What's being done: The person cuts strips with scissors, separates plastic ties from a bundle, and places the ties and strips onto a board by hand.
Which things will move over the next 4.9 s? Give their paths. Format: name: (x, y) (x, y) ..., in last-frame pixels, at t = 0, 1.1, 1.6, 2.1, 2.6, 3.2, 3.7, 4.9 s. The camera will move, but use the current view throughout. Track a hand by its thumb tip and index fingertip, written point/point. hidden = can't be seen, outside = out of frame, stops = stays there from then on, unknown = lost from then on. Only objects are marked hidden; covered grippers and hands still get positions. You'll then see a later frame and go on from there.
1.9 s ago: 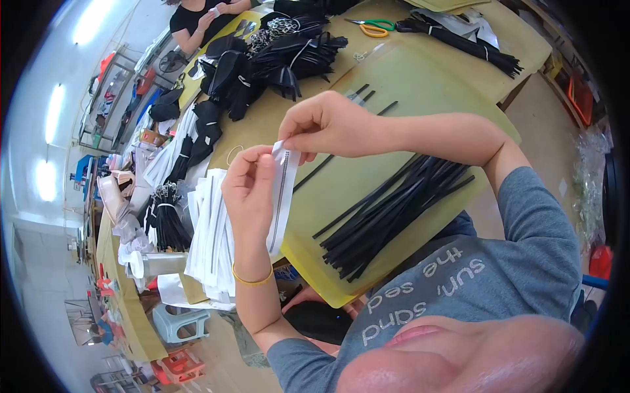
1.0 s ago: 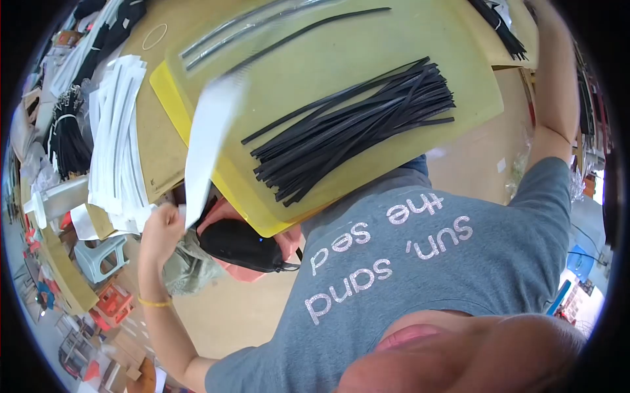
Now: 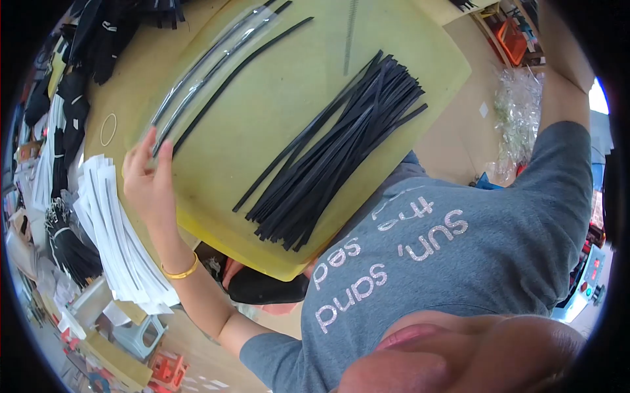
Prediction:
clear film strip with zipper print: (350, 29) (214, 87) (214, 97) (216, 95) (221, 75) (226, 78) (222, 82) (217, 95)
left hand: (171, 140)/(154, 125) (153, 162)/(148, 156) (160, 159)/(142, 155) (159, 162)/(138, 156) (156, 161)/(132, 152) (155, 163)/(133, 152) (155, 163)/(136, 156) (149, 168)/(132, 168)
right hand: outside outside/(297, 2) (278, 17)/(282, 18) (276, 21)/(278, 22) (279, 10)/(281, 10) (280, 19)/(278, 17) (279, 19)/(276, 15) (281, 45)/(245, 62)

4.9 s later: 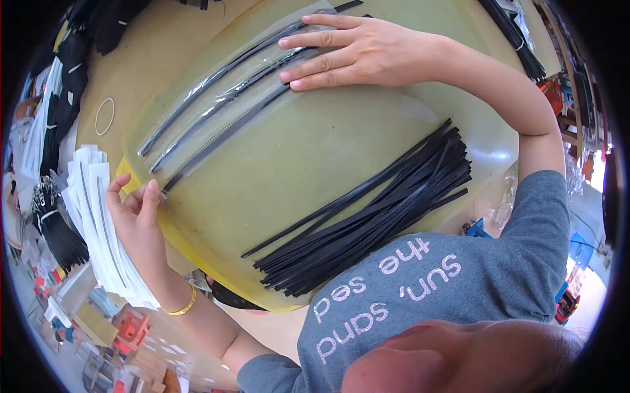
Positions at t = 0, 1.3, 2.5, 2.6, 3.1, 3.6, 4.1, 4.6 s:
clear film strip with zipper print: (246, 118) (241, 124) (228, 125) (230, 128) (229, 119) (241, 119) (244, 123) (236, 125)
left hand: (150, 183)/(130, 177) (148, 200)/(134, 193) (142, 205)/(138, 198) (143, 206)/(138, 194) (148, 208)/(144, 197) (170, 191)/(164, 184) stops

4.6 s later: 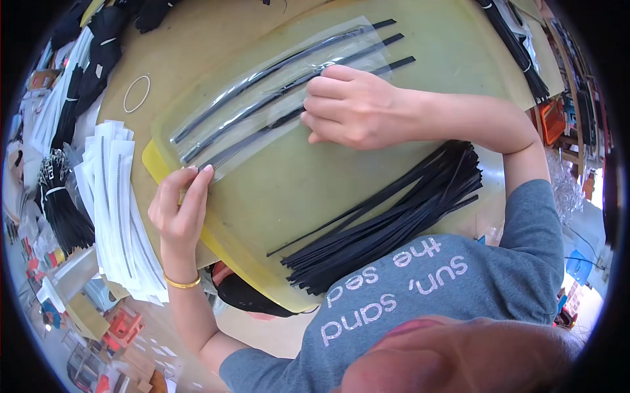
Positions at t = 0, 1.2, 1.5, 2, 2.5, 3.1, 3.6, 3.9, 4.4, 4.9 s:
clear film strip with zipper print: (287, 117) (264, 134) (248, 140) (248, 143) (241, 149) (237, 151) (223, 160) (262, 134) (286, 114) (279, 121)
left hand: (202, 176)/(205, 168) (191, 183)/(194, 171) (178, 180)/(183, 171) (189, 168)/(193, 160) (202, 166)/(196, 163) (198, 170)/(184, 156) (200, 168)/(190, 157) (192, 174)/(187, 171) (223, 155)/(218, 152) (258, 155)/(267, 140)
right hand: (323, 137)/(306, 116) (261, 130)/(233, 118) (243, 132)/(236, 125) (241, 133)/(239, 126) (300, 188)/(249, 145) (306, 196)/(250, 147) (289, 208)/(237, 160) (279, 145)/(263, 125) (309, 104)/(305, 94) (313, 132)/(285, 122)

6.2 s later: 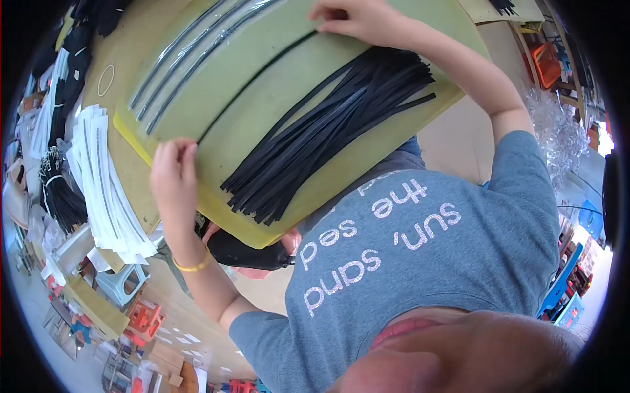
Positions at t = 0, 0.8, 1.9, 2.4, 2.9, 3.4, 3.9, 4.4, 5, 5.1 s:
thin black strip: (264, 69) (222, 64) (232, 52) stops
white backing paper strip: hidden (101, 172) (125, 150) hidden hidden hidden hidden hidden hidden hidden
clear film strip with zipper print: hidden hidden (138, 329) (129, 94) outside (154, 30) (205, 54) (228, 52) (221, 35) (223, 35)
left hand: (191, 148)/(188, 143) (93, 132)/(86, 140) unknown
right hand: (323, 29)/(322, 23) outside unknown

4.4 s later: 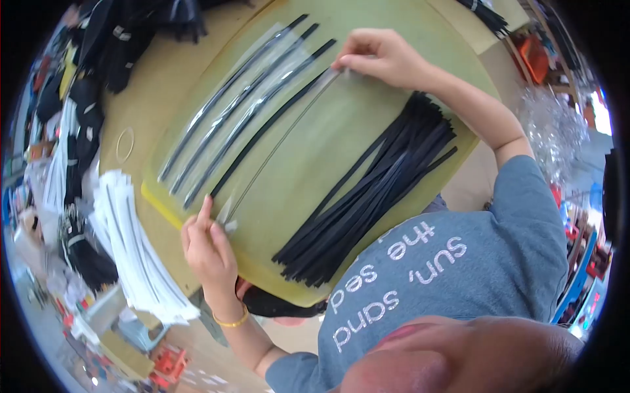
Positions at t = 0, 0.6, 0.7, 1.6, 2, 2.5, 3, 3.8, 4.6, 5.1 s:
clear film strip with zipper print: (279, 145) (260, 138) (261, 138) (260, 140) (257, 145) (229, 175) (255, 141) (243, 130) stops
left hand: (211, 224)/(209, 207) (182, 209)/(187, 214) (184, 207)/(189, 213) (185, 207)/(188, 214) (188, 208)/(188, 215) (189, 206)/(188, 212) (190, 206)/(188, 212) (183, 240)/(178, 234) outside (123, 200)/(113, 209)
right hand: (345, 61)/(345, 63) (323, 69)/(330, 65) (325, 69)/(331, 65) (328, 80)/(286, 83) (331, 99)/(289, 112) (278, 194)/(229, 178) (268, 224)/(217, 200) (304, 95)/(292, 90) (272, 142)/(260, 147) (274, 148)/(257, 153)

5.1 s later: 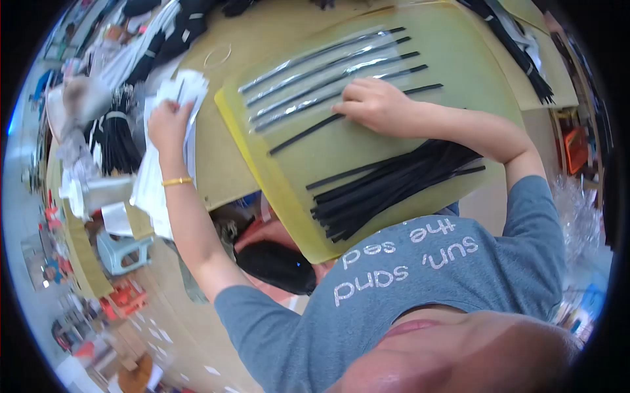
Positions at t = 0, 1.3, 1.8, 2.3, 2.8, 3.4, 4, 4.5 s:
thin black strip: (340, 116) (371, 98) stops
white backing paper strip: (177, 138) (317, 174) (264, 255) hidden hidden hidden hidden hidden
clear film strip with zipper print: (177, 138) (380, 190) (433, 95) (460, 129) (407, 62) (367, 86) (367, 99) (367, 104)
left hand: (189, 103)/(174, 107) (309, 105)/(309, 110) (254, 179)/(248, 173) (304, 115)/(295, 95) (369, 96)/(363, 75) (261, 122)/(258, 121) (269, 124)/(272, 130) (264, 129)/(266, 135)
right hand: (353, 113)/(339, 110) (447, 114)/(442, 106) (540, 41)/(536, 35) (532, 46)/(529, 41) (526, 35)/(523, 30) (465, 76)/(464, 72) (434, 80)/(430, 81) (430, 77)/(428, 79)

